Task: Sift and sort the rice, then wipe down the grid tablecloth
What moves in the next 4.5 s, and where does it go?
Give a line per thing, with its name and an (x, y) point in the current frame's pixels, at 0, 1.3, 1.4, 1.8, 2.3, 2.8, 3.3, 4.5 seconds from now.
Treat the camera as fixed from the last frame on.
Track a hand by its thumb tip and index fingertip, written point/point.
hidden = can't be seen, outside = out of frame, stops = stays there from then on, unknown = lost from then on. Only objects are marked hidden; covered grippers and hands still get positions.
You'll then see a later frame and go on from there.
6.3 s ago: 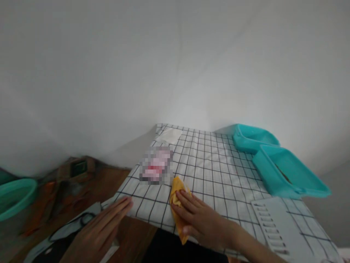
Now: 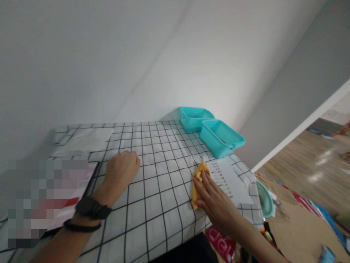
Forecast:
yellow cleaning cloth: (199, 183) hidden hidden (148, 158) (110, 136) (75, 141) stops
white tissue: (86, 140) (86, 140) (86, 140) (88, 142) (67, 132) (103, 133) (143, 151) (169, 140)

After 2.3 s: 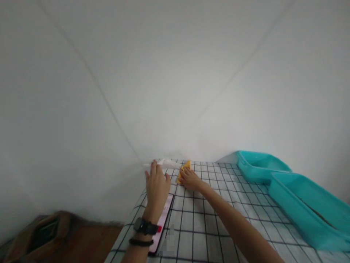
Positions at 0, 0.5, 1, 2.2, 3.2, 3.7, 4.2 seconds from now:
yellow cleaning cloth: (184, 171) (168, 173) stops
white tissue: (164, 164) (180, 168) (203, 189) (227, 184) (218, 167) (187, 166) (240, 195)
left hand: (164, 173)/(161, 165) (183, 179)/(185, 170) (187, 193)/(185, 189) (179, 192)/(175, 188) (201, 207)/(199, 194) (198, 204)/(200, 197) (198, 203)/(199, 197)
right hand: (177, 183)/(176, 175) (192, 170)/(186, 158) (199, 200)/(194, 189) (223, 200)/(218, 187) (212, 178)/(209, 172) (185, 177)/(183, 170) (240, 210)/(232, 194)

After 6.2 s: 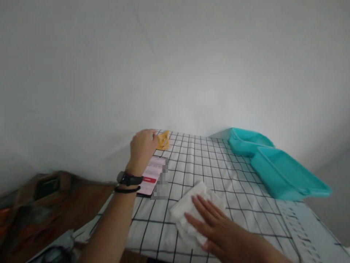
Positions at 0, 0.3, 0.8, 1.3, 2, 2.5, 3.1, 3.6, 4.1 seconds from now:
white tissue: (196, 213) (195, 211) (193, 210) (172, 173) (152, 157) (217, 175) (238, 209) (242, 229) (215, 206)
smartphone with pink screen: (151, 175) (151, 175) (151, 175) (128, 184) (101, 187) (144, 183) (148, 188) stops
left hand: (155, 137)/(154, 136) (148, 177)/(134, 154) (152, 190)/(136, 166) (130, 194)/(108, 171) (105, 193)/(64, 181) (148, 193)/(121, 172) (196, 220)/(197, 196) (197, 229)/(198, 202) (181, 227)/(196, 206)

